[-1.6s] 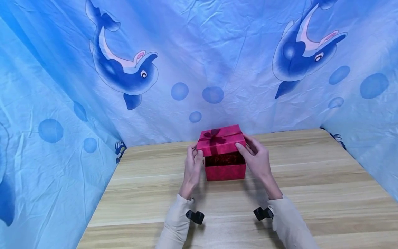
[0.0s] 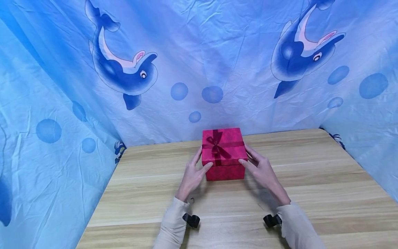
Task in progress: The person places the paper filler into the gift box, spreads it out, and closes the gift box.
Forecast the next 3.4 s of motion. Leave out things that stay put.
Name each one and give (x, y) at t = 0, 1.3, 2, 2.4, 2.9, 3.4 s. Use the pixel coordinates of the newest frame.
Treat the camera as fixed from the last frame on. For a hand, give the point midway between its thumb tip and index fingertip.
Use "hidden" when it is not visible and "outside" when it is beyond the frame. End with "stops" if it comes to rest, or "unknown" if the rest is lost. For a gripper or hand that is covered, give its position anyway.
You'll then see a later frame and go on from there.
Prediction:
right hand: (240, 153) (239, 154) (239, 159) stops

